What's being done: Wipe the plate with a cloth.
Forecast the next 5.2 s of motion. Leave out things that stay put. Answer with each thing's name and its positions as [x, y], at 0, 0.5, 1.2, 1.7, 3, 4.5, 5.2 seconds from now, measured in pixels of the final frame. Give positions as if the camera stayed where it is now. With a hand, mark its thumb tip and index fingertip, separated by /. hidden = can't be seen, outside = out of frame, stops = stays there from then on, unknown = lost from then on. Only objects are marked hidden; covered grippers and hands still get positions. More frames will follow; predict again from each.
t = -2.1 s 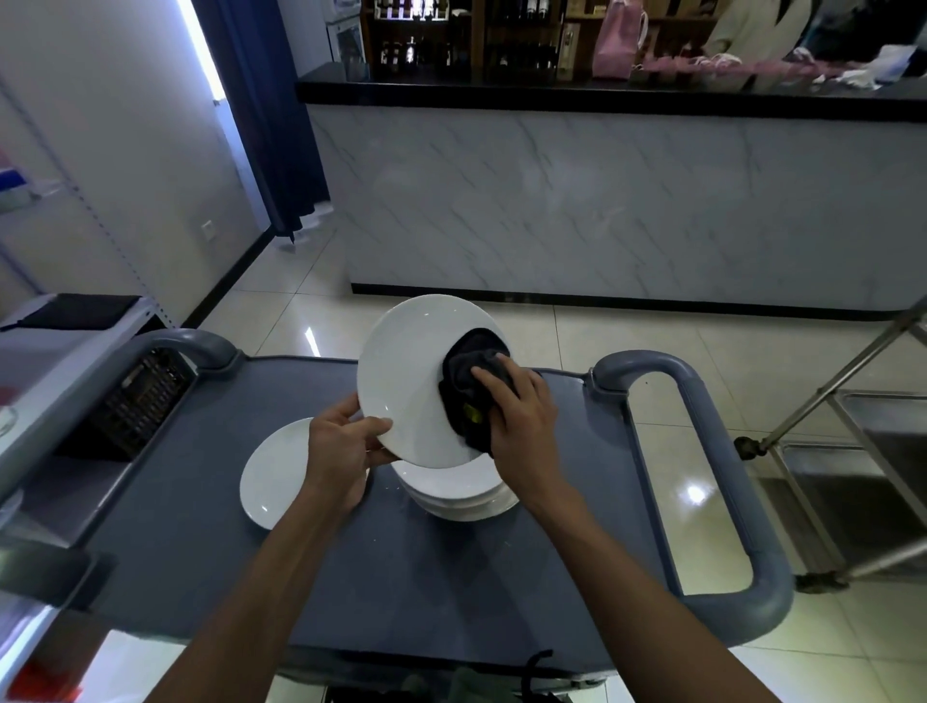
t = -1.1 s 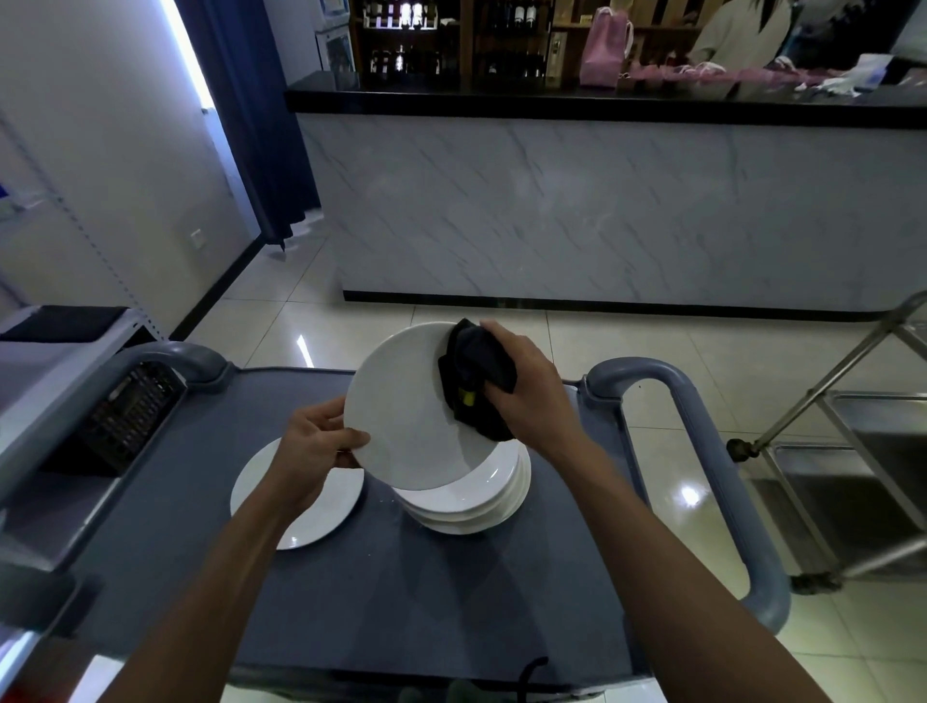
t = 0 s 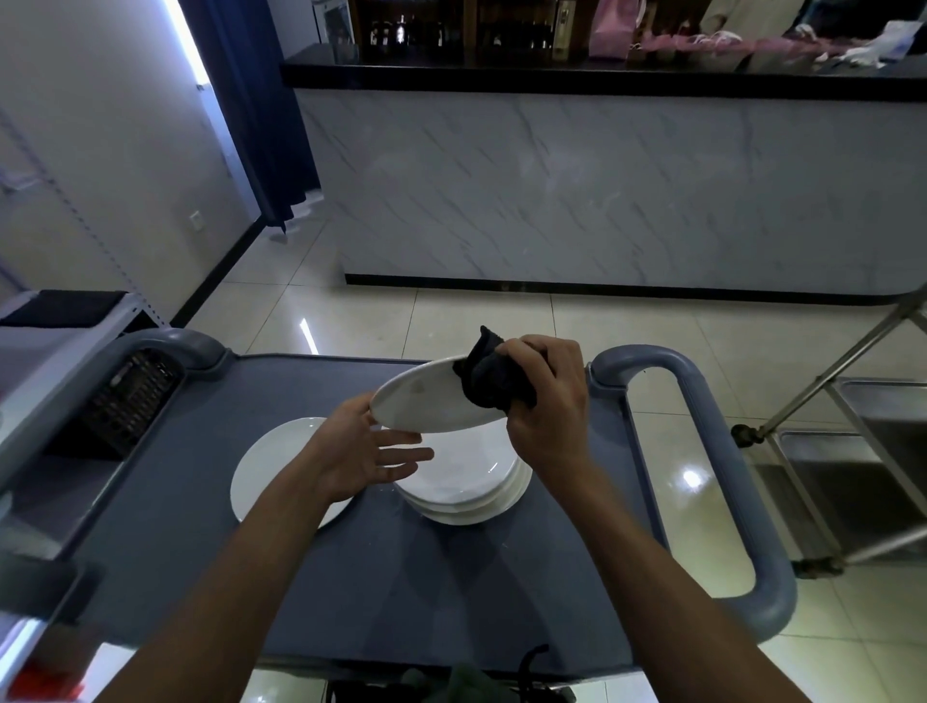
white round plate: [442, 394] [428, 397] [406, 377] [396, 372] [443, 443] [430, 391] [433, 383]
black cloth with yellow mark: [491, 373] [487, 397] [485, 418] [482, 427] [443, 405] [470, 395] [424, 433]
left hand: [396, 397]/[415, 419] [384, 404]/[395, 404] [351, 396]/[352, 376] [343, 388]/[340, 366] [411, 419]/[414, 397] [375, 387]/[380, 372] [378, 381]/[381, 372]
right hand: [516, 384]/[506, 344] [504, 390]/[488, 376] [508, 428]/[496, 385] [507, 435]/[492, 388] [465, 400]/[462, 361] [483, 396]/[483, 356] [444, 441]/[426, 412]

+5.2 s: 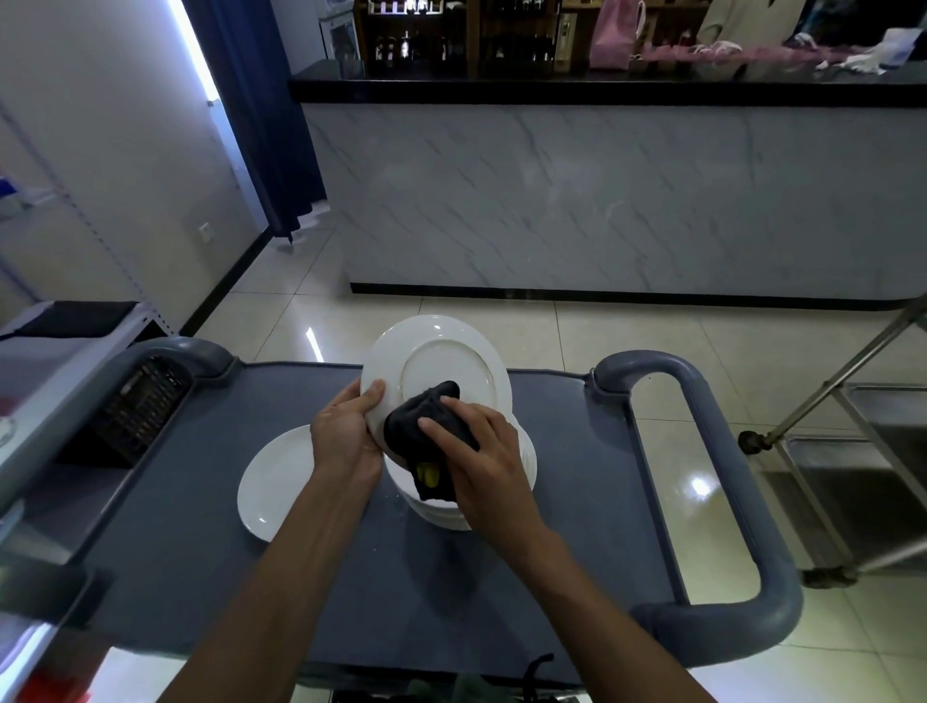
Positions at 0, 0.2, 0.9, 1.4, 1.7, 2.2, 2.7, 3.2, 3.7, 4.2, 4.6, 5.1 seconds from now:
white round plate: [436, 388] [435, 387] [442, 410] [452, 440] [442, 420] [419, 395] [406, 376] [412, 387] [417, 385] [441, 378] [457, 394] [453, 417]
black cloth with yellow mark: [427, 438] [439, 441] [503, 379] [439, 369] [472, 357] [479, 399] [415, 417] [472, 402] [505, 394] [521, 390] [533, 392] [544, 405]
left hand: [383, 387]/[385, 378] [379, 384]/[382, 374] [379, 396]/[389, 383] [415, 401]/[422, 383] [389, 400]/[398, 380] [369, 380]/[366, 367] [353, 367]/[348, 358] [355, 373]/[350, 361] [380, 359]/[373, 344] [428, 369]/[430, 355] [453, 401]/[457, 386] [468, 442]/[479, 441]
right hand: [447, 445]/[429, 417] [463, 447]/[445, 424] [517, 370]/[515, 335] [461, 365]/[441, 331] [490, 347]/[483, 313] [495, 389]/[497, 356] [433, 432]/[423, 388] [491, 413]/[484, 376] [523, 394]/[518, 358] [542, 391]/[537, 352] [553, 391]/[550, 354] [563, 404]/[561, 368]

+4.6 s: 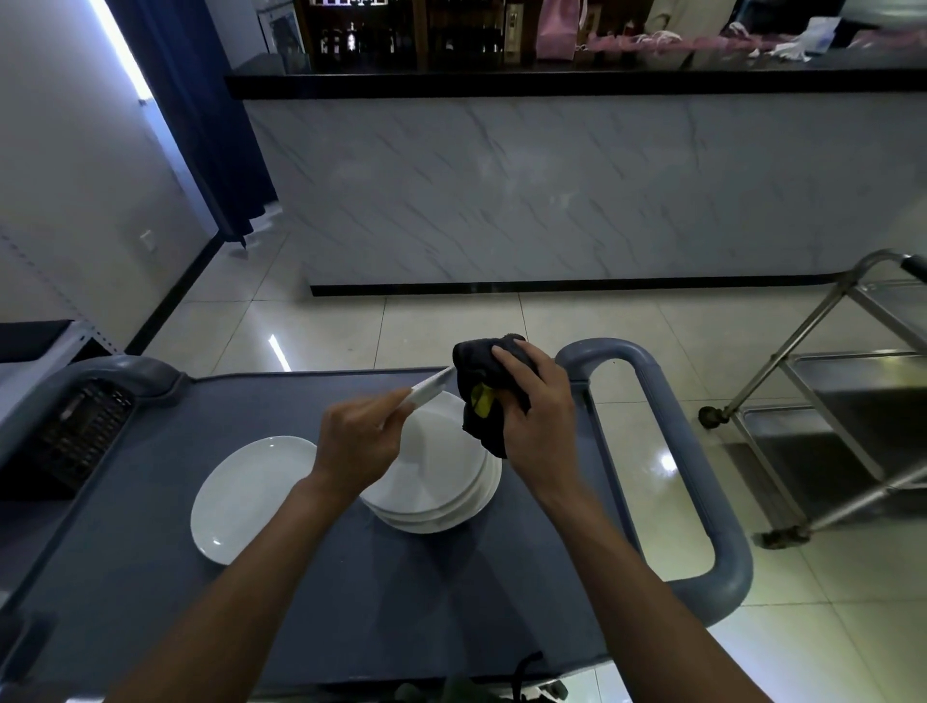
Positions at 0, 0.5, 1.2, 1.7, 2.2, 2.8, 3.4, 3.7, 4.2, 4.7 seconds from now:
white round plate: [411, 397] [409, 420] [411, 447] [409, 450] stops
white round plate: [261, 500] [261, 500] [261, 500] [261, 500] [261, 500] [261, 500] [261, 495] [264, 493] [262, 498] [248, 463]
black cloth with yellow mark: [487, 390] [500, 401] [494, 442] [478, 452] [387, 429] [226, 466] [230, 512] [237, 504] [247, 506] [225, 468]
left hand: [407, 404]/[410, 389] [426, 445]/[438, 442] [437, 502]/[444, 492] [441, 511]/[436, 501] [335, 479]/[339, 470] [200, 509]/[202, 497] [206, 516]/[208, 506] [209, 516]/[214, 504] [208, 526]/[227, 491] [198, 504]/[211, 472]
right hand: [506, 387]/[501, 350] [518, 399]/[513, 363] [507, 440]/[501, 405] [491, 448]/[485, 415] [404, 430]/[393, 392] [249, 458]/[232, 428] [250, 510]/[236, 488] [241, 533]/[245, 485] [264, 530]/[248, 492] [239, 493]/[215, 453]

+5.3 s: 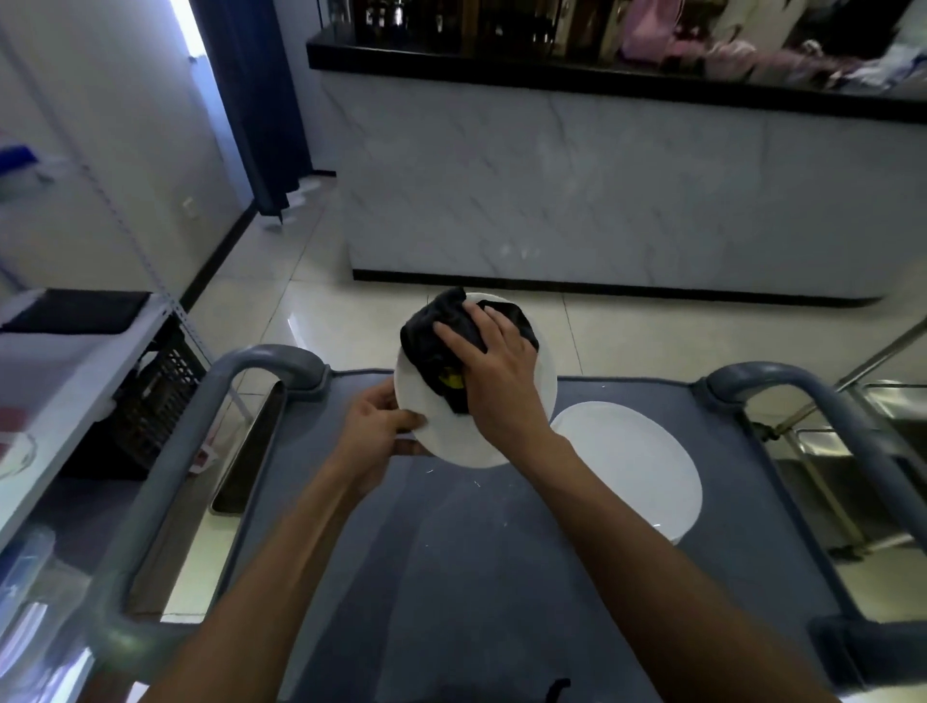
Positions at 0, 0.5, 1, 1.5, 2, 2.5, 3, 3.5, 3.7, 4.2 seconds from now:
white round plate: [475, 381] [471, 357] [469, 348] [461, 350] [487, 390] [494, 386] [484, 383] [493, 402] [477, 395] [458, 355]
black cloth with yellow mark: [449, 344] [511, 349] [476, 399] [500, 389] [508, 332] [456, 352] [475, 392] [469, 346] [490, 342] [502, 390]
left hand: [422, 422]/[432, 388] [430, 410]/[432, 373] [436, 397]/[434, 356] [421, 400]/[421, 363] [435, 427]/[447, 392] [444, 426]/[455, 389] [436, 429]/[445, 386] [436, 436]/[449, 399] [427, 433]/[438, 394] [425, 412]/[424, 375]
right hand: [461, 371]/[442, 322] [534, 365]/[520, 327] [484, 419]/[485, 375] [523, 407]/[510, 364] [527, 344]/[515, 309] [476, 371]/[452, 335] [493, 406]/[474, 370] [483, 359]/[466, 325] [505, 353]/[490, 319] [512, 406]/[515, 362]

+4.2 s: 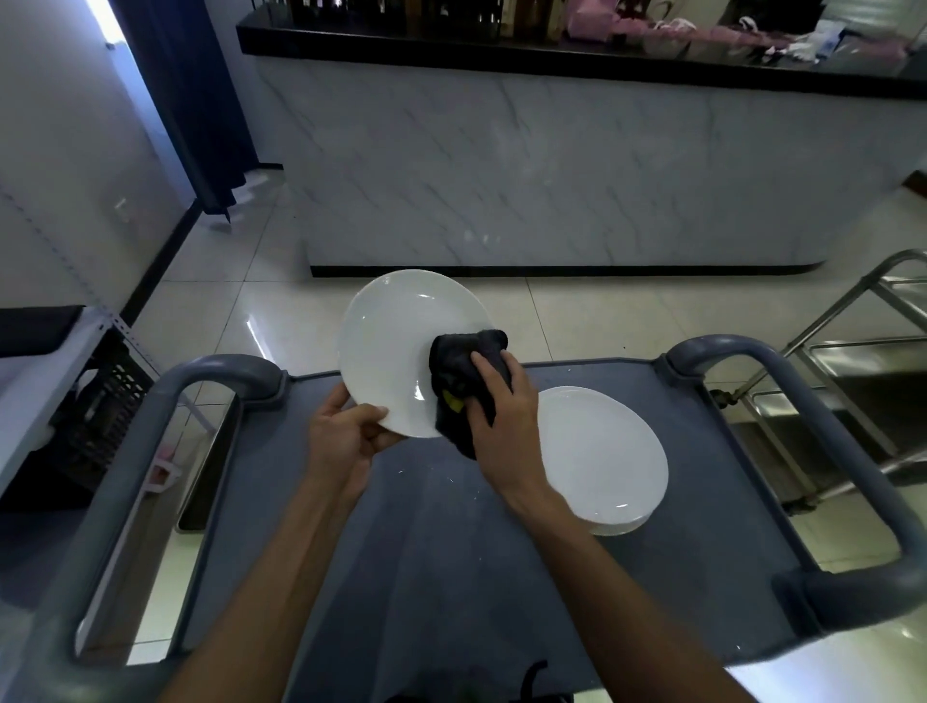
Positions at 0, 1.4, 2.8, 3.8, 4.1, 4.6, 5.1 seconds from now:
white round plate: [417, 354] [453, 403] [485, 405] [517, 418] [507, 411] [486, 398] [509, 409]
black cloth with yellow mark: [465, 386] [478, 343] [513, 365] [555, 393] [552, 403] [546, 431] [523, 433]
left hand: [387, 416]/[383, 377] [398, 443]/[409, 406] [418, 382]/[440, 411] [464, 414]/[481, 437] [463, 419]/[475, 419] [438, 413]/[442, 405] [472, 416]/[466, 392]
right hand: [476, 401]/[476, 356] [502, 355]/[486, 316] [532, 378]/[532, 342] [568, 396]/[563, 380] [560, 405]/[557, 391] [576, 428]/[548, 421] [549, 431]/[521, 398]

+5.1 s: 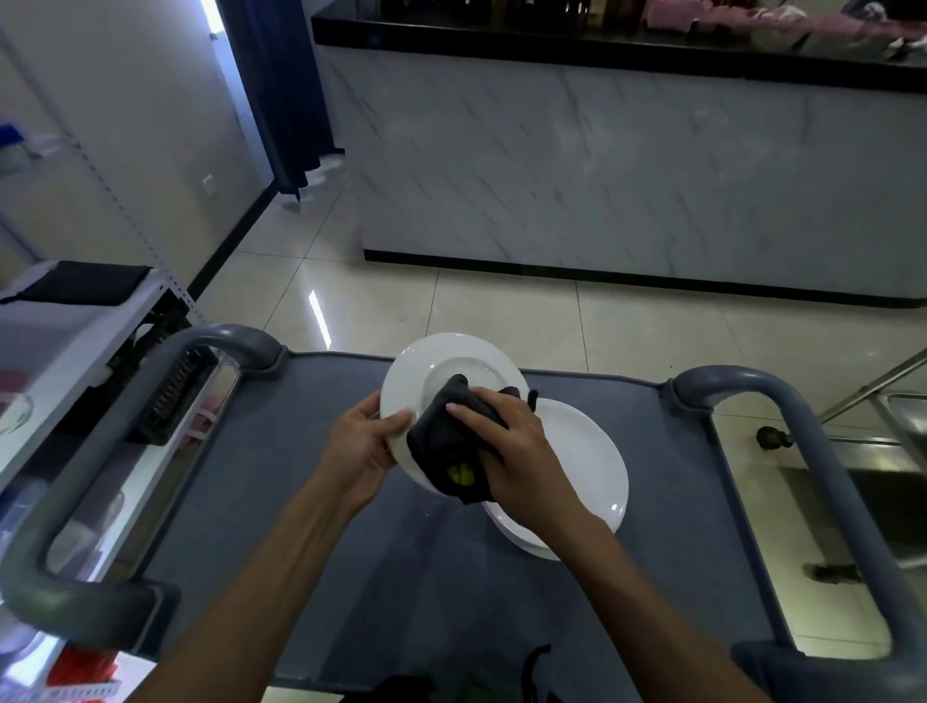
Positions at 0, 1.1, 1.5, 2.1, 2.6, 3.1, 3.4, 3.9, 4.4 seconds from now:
white round plate: [453, 412] [440, 415] [449, 414] [445, 409] [465, 390] [482, 405] [509, 414] [550, 440] [550, 443]
black cloth with yellow mark: [455, 438] [431, 369] [449, 359] [493, 380] [490, 416] [531, 446] [583, 413] [567, 373] [568, 379]
left hand: [411, 413]/[415, 389] [408, 426]/[413, 390] [403, 421]/[412, 388] [388, 422]/[394, 394] [418, 409]/[417, 377] [432, 425]/[429, 392] [453, 430]/[459, 400] [512, 441]/[510, 404] [513, 446]/[508, 404]
right hand: [485, 440]/[457, 403] [424, 390]/[422, 347] [452, 351]/[445, 320] [504, 363]/[501, 334] [489, 433]/[492, 387] [544, 465]/[537, 420] [595, 419]/[596, 376] [579, 380]/[576, 334] [585, 384]/[578, 337]

